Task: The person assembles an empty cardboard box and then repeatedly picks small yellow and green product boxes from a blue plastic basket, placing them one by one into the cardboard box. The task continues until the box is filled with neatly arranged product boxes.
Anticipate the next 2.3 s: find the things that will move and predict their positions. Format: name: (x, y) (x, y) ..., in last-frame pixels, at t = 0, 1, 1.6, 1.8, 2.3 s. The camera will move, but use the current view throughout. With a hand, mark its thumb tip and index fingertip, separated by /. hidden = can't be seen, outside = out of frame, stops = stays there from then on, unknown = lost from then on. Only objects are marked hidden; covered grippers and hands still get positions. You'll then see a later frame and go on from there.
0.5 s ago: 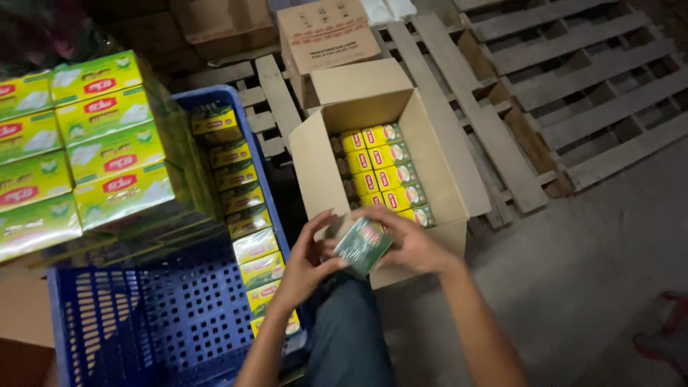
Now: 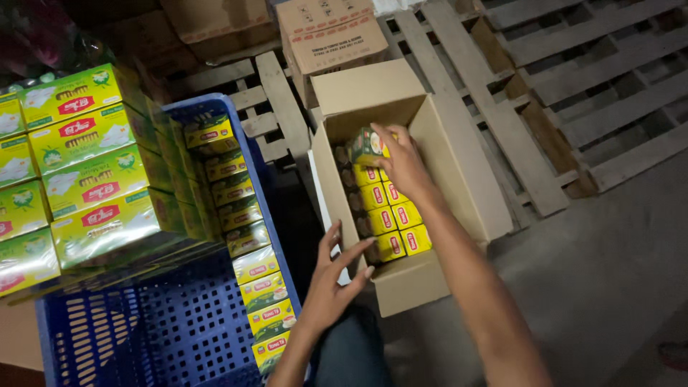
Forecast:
small yellow and green tea box: (370, 146) (355, 140) stops
left hand: (368, 271)/(369, 241) (367, 271)/(372, 248) (366, 270)/(371, 247) (366, 271)/(369, 246) (322, 253)/(315, 220)
right hand: (379, 162)/(372, 129) (369, 158)/(350, 144) (359, 160)/(350, 139) (362, 161)/(349, 140) (374, 216)/(368, 211)

